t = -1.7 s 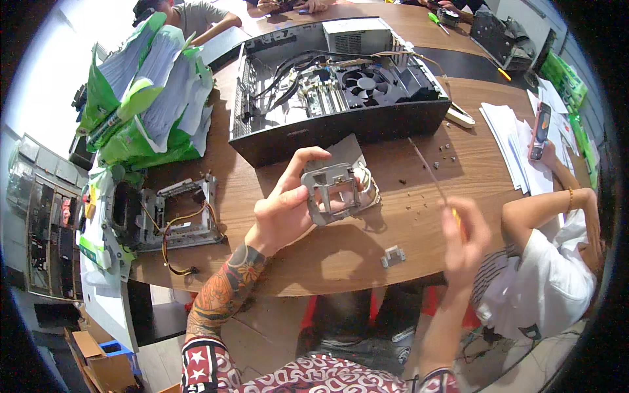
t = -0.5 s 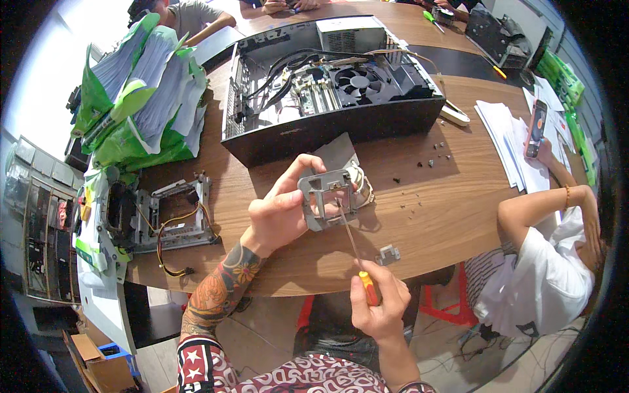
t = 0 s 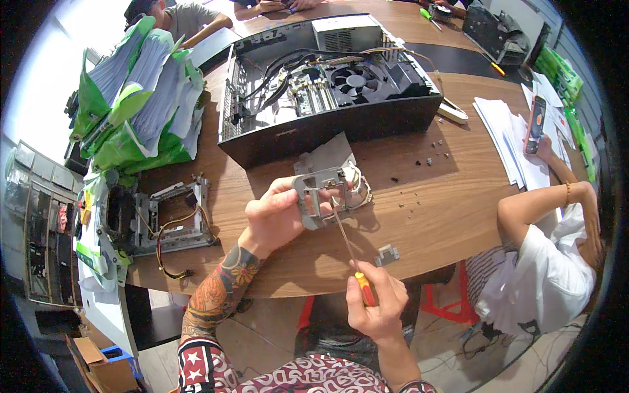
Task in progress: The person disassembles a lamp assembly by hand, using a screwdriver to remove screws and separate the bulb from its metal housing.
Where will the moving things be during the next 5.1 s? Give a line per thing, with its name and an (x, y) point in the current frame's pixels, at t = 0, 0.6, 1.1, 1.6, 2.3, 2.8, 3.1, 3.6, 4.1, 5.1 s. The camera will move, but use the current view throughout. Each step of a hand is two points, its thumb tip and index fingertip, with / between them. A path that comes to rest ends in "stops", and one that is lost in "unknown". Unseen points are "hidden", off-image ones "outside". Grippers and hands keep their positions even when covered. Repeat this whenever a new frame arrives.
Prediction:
red and yellow screwdriver: (354, 257) (356, 258) (360, 265) (361, 265) (356, 263) (356, 263) (356, 265) (358, 266) (355, 267) (377, 261)
left hand: (287, 191)/(324, 180) (275, 187)/(326, 176) (285, 194)/(324, 193) (284, 197)/(319, 196) (283, 204)/(315, 215) (284, 204)/(315, 214) (284, 201)/(311, 218) (285, 201)/(311, 219) (285, 205)/(318, 213) (288, 197)/(321, 196)
right hand: (351, 280)/(360, 264) (351, 280)/(361, 262) (353, 283)/(362, 266) (354, 283)/(365, 268) (350, 283)/(360, 267) (353, 284)/(360, 267) (351, 284)/(360, 267) (352, 286)/(363, 270) (353, 288)/(360, 272) (377, 278)/(383, 261)

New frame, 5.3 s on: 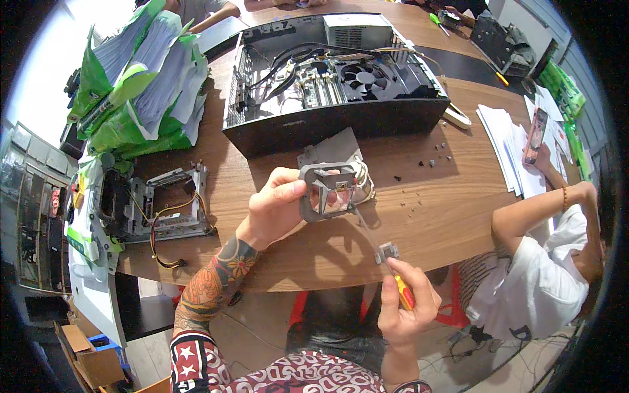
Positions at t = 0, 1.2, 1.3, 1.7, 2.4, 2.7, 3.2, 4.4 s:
grey metal lamp housing frame: (327, 192) (326, 198) (327, 198) (326, 198) (325, 203) (331, 200) (333, 208) (306, 175)
red and yellow screwdriver: (385, 259) (379, 259) (379, 258) (377, 257) (379, 260) (380, 261) (385, 265) (446, 231)
left hand: (293, 181)/(326, 184) (305, 195)/(328, 196) (307, 197)/(330, 200) (294, 190)/(329, 200) (309, 216)/(329, 211) (310, 212)/(331, 187) (317, 227)/(341, 184) (293, 189)/(311, 143)
right hand: (382, 274)/(392, 258) (377, 273)/(385, 256) (377, 273)/(385, 256) (376, 272)/(384, 256) (386, 270)/(381, 265) (387, 271)/(381, 268) (387, 273)/(385, 271) (432, 212)/(431, 210)

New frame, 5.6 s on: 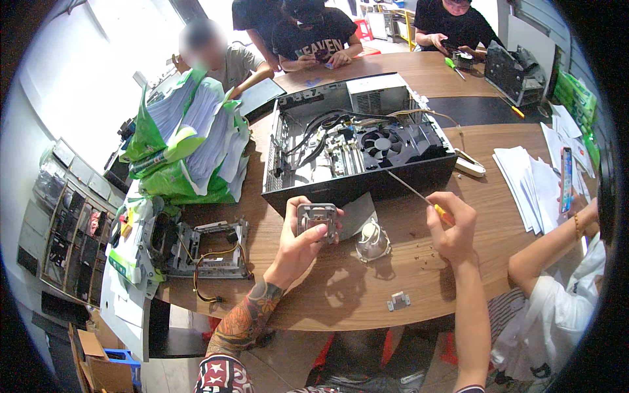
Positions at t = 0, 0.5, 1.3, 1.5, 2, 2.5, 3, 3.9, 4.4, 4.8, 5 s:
grey metal lamp housing frame: (318, 222) (311, 217) (320, 220) (320, 221) (318, 221) (318, 221) (319, 222) (321, 221) (333, 226) (335, 220) (336, 219)
red and yellow screwdriver: (425, 199) (390, 212) (371, 224) (371, 225) (372, 225) (373, 225) (374, 224) (385, 223) (443, 189) (459, 179) (459, 179)
left hand: (321, 226)/(315, 201) (295, 210)/(321, 208) (302, 212)/(332, 209) (305, 213)/(331, 213) (304, 217)/(327, 216) (301, 214)/(333, 208) (307, 217)/(331, 213) (309, 225)/(333, 207) (326, 231)/(344, 217) (342, 227)/(349, 208) (344, 226)/(349, 208)
right hand: (432, 206)/(432, 202) (408, 220)/(405, 209) (395, 227)/(390, 215) (395, 228)/(389, 215) (396, 229)/(389, 215) (395, 229)/(391, 216) (394, 229)/(392, 216) (404, 230)/(401, 215) (445, 205)/(448, 193) (460, 192)/(461, 184) (461, 192)/(461, 185)

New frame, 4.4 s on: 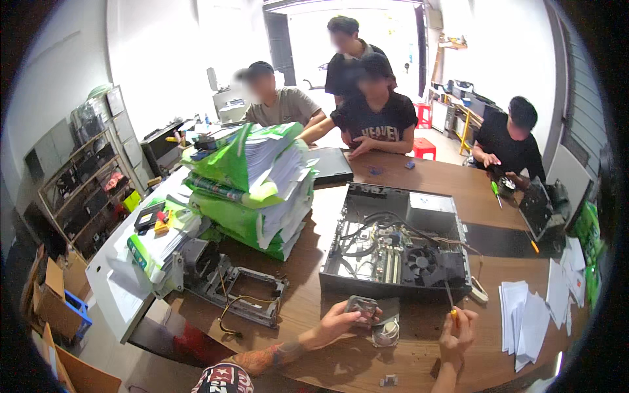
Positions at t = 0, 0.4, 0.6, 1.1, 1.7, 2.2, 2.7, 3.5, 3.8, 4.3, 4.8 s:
grey metal lamp housing frame: (362, 310) (366, 307) (366, 307) (370, 304) (373, 307) (374, 307) (376, 305) (367, 322) (359, 317) (344, 299) (333, 292)
red and yellow screwdriver: (451, 305) (466, 300) (466, 299) (467, 301) (468, 301) (469, 300) (464, 305) (446, 292) (422, 289) (426, 285) (431, 288)
left hand: (356, 313)/(371, 306) (370, 315)/(378, 301) (372, 315)/(379, 302) (377, 313)/(381, 302) (380, 318)/(385, 304) (381, 317)/(385, 304) (381, 316)/(382, 299) (361, 332)/(368, 318) (359, 330)/(364, 316) (348, 309)/(349, 301) (321, 296)/(331, 285)
right hand: (448, 317)/(454, 309) (463, 310)/(466, 304) (463, 309)/(466, 304) (463, 308)/(466, 304) (466, 309)/(468, 304) (467, 306)/(468, 303) (462, 304)/(463, 301) (444, 302)/(449, 297) (421, 296)/(427, 289) (427, 294)/(431, 288) (429, 295)/(432, 289)

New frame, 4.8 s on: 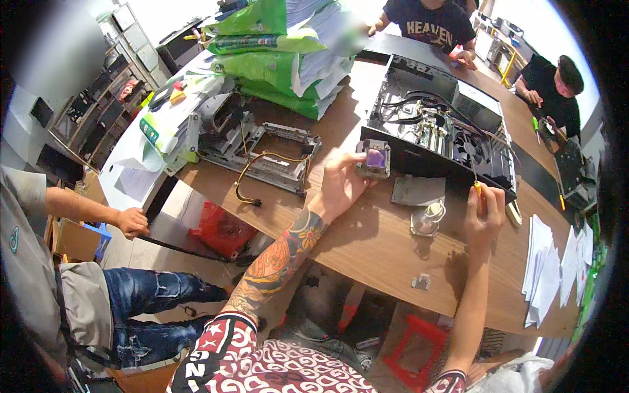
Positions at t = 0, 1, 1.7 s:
left hand: (360, 161)/(371, 150) (376, 156)/(380, 150) (376, 156)/(379, 155)

